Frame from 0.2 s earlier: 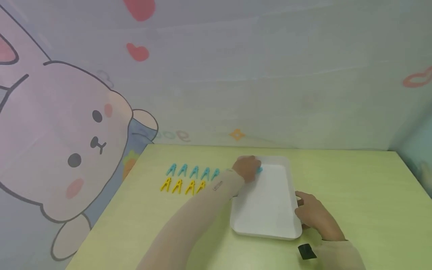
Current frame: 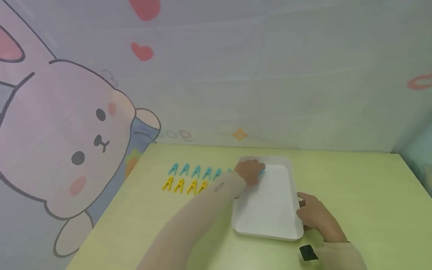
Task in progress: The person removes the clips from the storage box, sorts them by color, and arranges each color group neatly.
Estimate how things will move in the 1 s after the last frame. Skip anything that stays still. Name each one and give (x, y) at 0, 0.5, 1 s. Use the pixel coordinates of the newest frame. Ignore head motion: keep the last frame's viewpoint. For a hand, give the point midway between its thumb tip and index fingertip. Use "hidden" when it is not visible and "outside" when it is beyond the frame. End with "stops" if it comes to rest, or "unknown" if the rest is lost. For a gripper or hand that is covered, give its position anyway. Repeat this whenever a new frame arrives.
blue plastic clip: (261, 173) (252, 168) (228, 183)
left hand: (255, 171) (249, 167) (227, 180)

